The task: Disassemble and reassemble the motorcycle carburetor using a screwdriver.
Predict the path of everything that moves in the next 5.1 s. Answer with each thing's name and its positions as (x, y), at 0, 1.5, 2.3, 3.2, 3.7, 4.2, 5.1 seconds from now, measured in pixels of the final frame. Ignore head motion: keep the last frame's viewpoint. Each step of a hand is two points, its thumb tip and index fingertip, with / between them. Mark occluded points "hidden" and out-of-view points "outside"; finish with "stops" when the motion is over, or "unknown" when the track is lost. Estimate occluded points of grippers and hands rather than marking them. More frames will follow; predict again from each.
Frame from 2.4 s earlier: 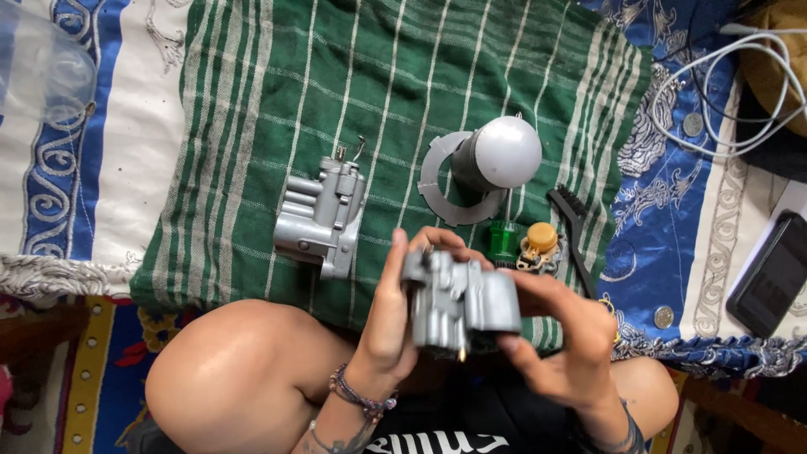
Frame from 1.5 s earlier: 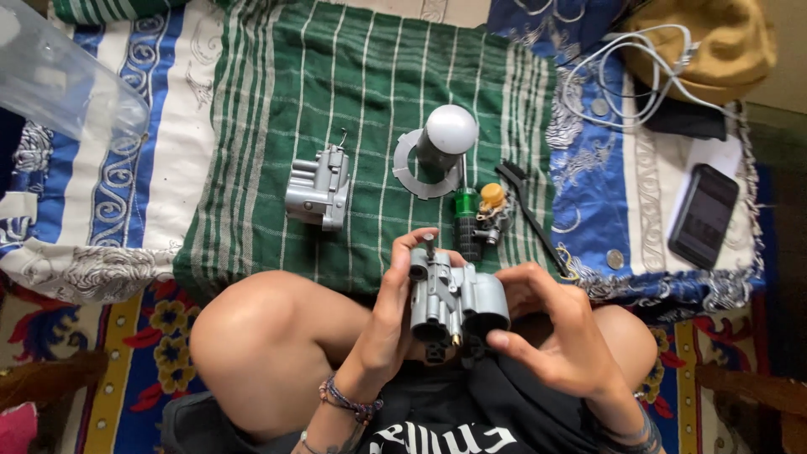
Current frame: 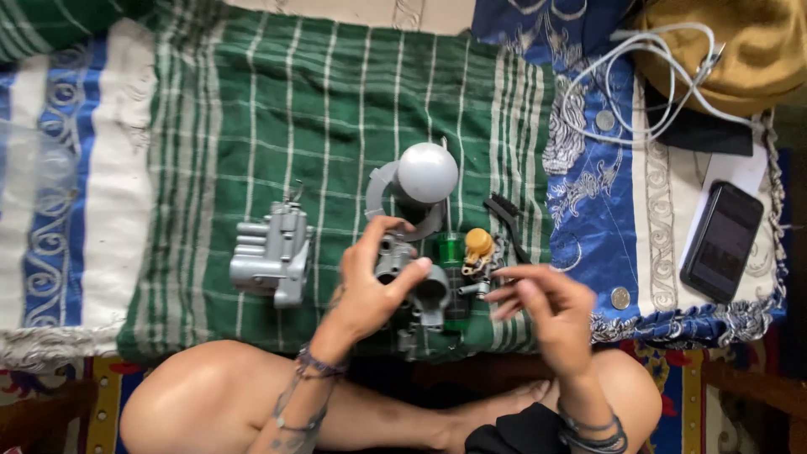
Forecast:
silver carburetor body with open bores: (414, 284) (415, 302) (433, 298) stops
carburetor cover with yellow float: (478, 261) (461, 279) (441, 287) (484, 284) (485, 275) (479, 270) (479, 270)
left hand: (429, 261)/(412, 224) (406, 236)/(418, 232) (403, 238)/(412, 236) (459, 257)/(469, 233) (460, 250)/(472, 228) (455, 241)/(470, 221) (439, 239)/(458, 223)
right hand: (523, 279)/(497, 271) (498, 308)/(483, 276) (476, 311)/(442, 278) (478, 272)/(506, 277) (473, 265)/(503, 271) (477, 254)/(498, 260) (495, 251)/(509, 256)

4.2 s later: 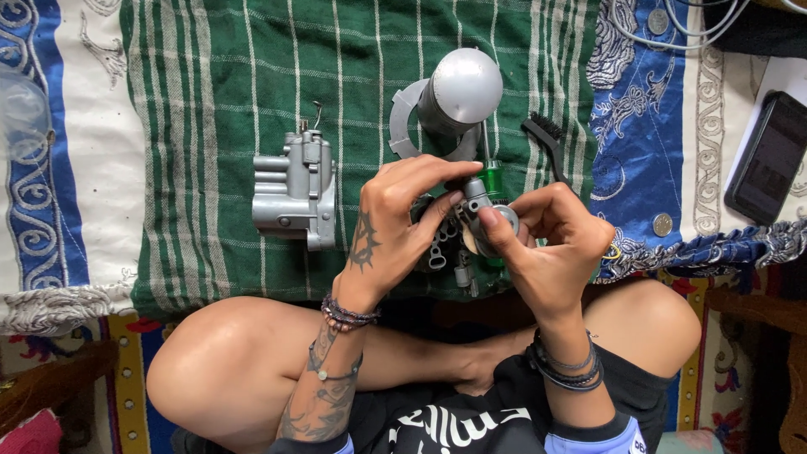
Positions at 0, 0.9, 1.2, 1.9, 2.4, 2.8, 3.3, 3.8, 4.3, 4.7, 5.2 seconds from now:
carburetor cover with yellow float: (489, 221) (487, 221) (492, 222) (488, 215) (507, 218) (501, 216) (491, 225) (483, 227) (482, 233) (485, 229) (493, 230)
left hand: (463, 190)/(480, 166) (444, 188)/(466, 169) (448, 192)/(466, 173) (449, 198)/(466, 161) (470, 214)/(484, 189) (464, 216)/(475, 193) (448, 223)/(461, 197) (443, 217)/(455, 192) (456, 221)/(460, 191) (464, 225)/(469, 195) (465, 225)/(473, 208)
right hand: (487, 203)/(511, 208) (507, 199)/(521, 203) (522, 201)/(525, 198) (516, 226)/(523, 193) (549, 205)/(559, 198) (562, 204)/(581, 202) (564, 215)/(581, 201) (527, 236)/(567, 203) (522, 223)/(540, 197) (525, 230)/(534, 210) (537, 250)/(531, 203)

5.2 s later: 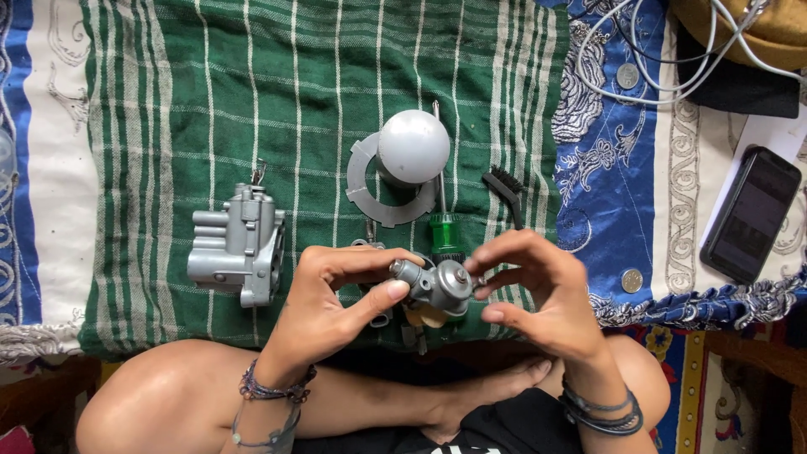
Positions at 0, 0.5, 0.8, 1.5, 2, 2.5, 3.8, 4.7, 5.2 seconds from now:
carburetor cover with yellow float: (436, 288) (440, 291) (440, 291) (442, 295) (441, 292) (444, 295) (450, 308) (450, 309) (456, 327)
left hand: (407, 282)/(419, 263) (411, 284)/(423, 266) (410, 287)/(422, 268) (414, 290)/(426, 273) (410, 286)/(422, 264) (417, 289)/(428, 271) (428, 305)/(438, 281) (429, 312)/(437, 288) (428, 322)/(439, 296)
right hand: (480, 311)/(481, 260) (475, 275)/(488, 289) (489, 291)/(481, 282) (477, 297)/(477, 302) (494, 308)/(486, 266) (477, 294)/(488, 294) (484, 302)/(476, 289) (486, 293)/(478, 292) (504, 316)/(493, 274)

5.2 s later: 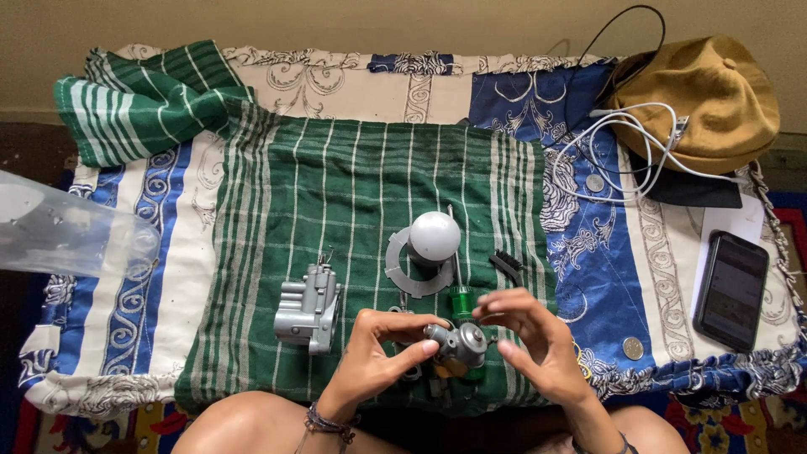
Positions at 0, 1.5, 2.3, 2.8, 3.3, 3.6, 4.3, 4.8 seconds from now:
carburetor cover with yellow float: (460, 348) (455, 346) (456, 345) (455, 348) (477, 325) (498, 314) (477, 326) (476, 324)
left hand: (439, 342)/(447, 326) (436, 342)/(445, 326) (435, 340)/(444, 325) (436, 342)/(445, 328) (479, 374)/(491, 357) (477, 372)/(472, 360) (474, 344)/(456, 297) (475, 351)/(451, 307)
right hand: (499, 342)/(488, 310) (482, 341)/(487, 351) (495, 339)/(479, 327) (498, 346)/(486, 315) (501, 344)/(491, 289) (506, 331)/(521, 282) (479, 351)/(485, 294) (497, 339)/(494, 290)

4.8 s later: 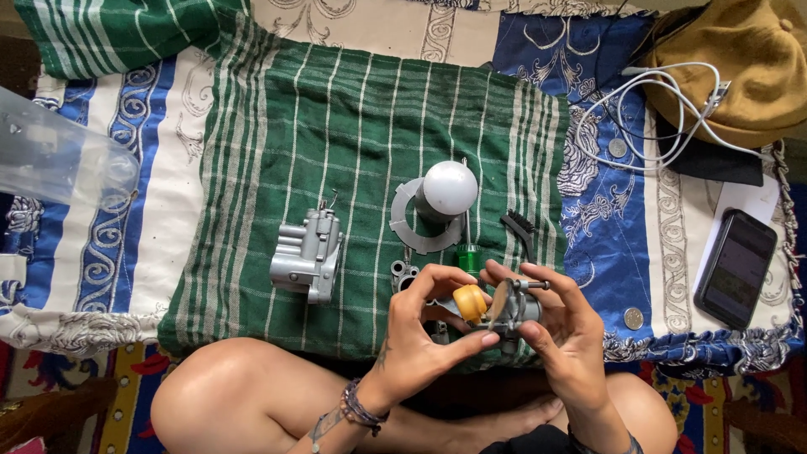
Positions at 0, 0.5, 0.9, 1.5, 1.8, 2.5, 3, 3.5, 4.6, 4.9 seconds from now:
carburetor cover with yellow float: (501, 306) (495, 310) (497, 308) (500, 332) (500, 337) (496, 332) (502, 333) (509, 330) (479, 282) (472, 280)
left hand: (499, 335)/(474, 286) (491, 317)/(474, 288) (478, 303)/(470, 284) (504, 350)/(486, 300) (511, 363)/(486, 306) (501, 341)/(485, 296) (487, 328)/(487, 304) (491, 325)/(487, 312) (428, 269)/(455, 269) (403, 254)/(430, 227)
right hand: (525, 325)/(522, 271) (502, 332)/(516, 275) (505, 328)/(529, 259) (524, 362)/(545, 304) (526, 360)/(541, 305) (518, 351)/(532, 295) (519, 355)/(548, 292) (520, 358)/(565, 319) (465, 295)/(498, 262) (450, 291)/(470, 254)

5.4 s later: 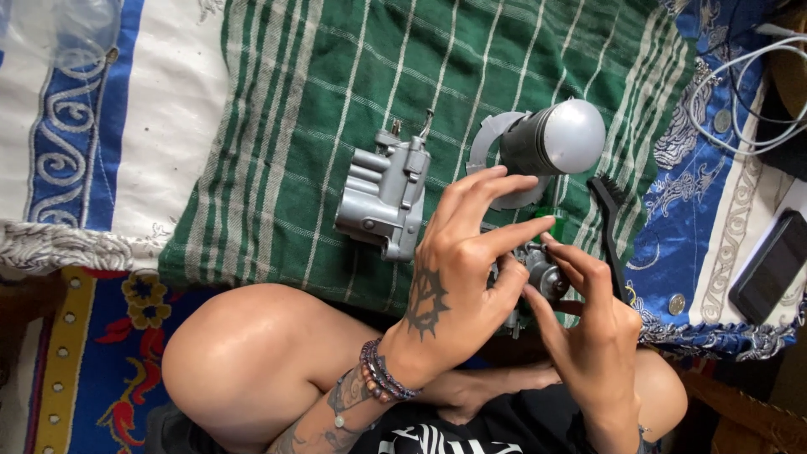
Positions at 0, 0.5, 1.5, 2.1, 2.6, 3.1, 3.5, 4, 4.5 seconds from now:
silver carburetor body with open bores: (517, 280) (517, 272) (511, 269) (522, 271) (527, 280) (522, 283) (529, 288) (532, 288) (536, 292)
carburetor cover with yellow float: (542, 271) (545, 272) (532, 279) (543, 290) stops
green and black screwdriver: (545, 224) (545, 224) (545, 224) (545, 224) (592, 265) (786, 319) (784, 307) outside outside
left hand: (501, 249)/(552, 219) (519, 271)/(531, 224) (565, 302)/(516, 195) (569, 297)/(520, 195) (572, 308)/(523, 202) (567, 310)/(520, 205) (572, 316)/(523, 209) (572, 316)/(528, 210) (580, 324)/(531, 217)
right hand: (527, 288)/(555, 248) (521, 287)/(561, 241) (541, 282)/(552, 265) (605, 300)/(609, 280) (613, 308)/(616, 291) outside/(800, 300) outside outside outside

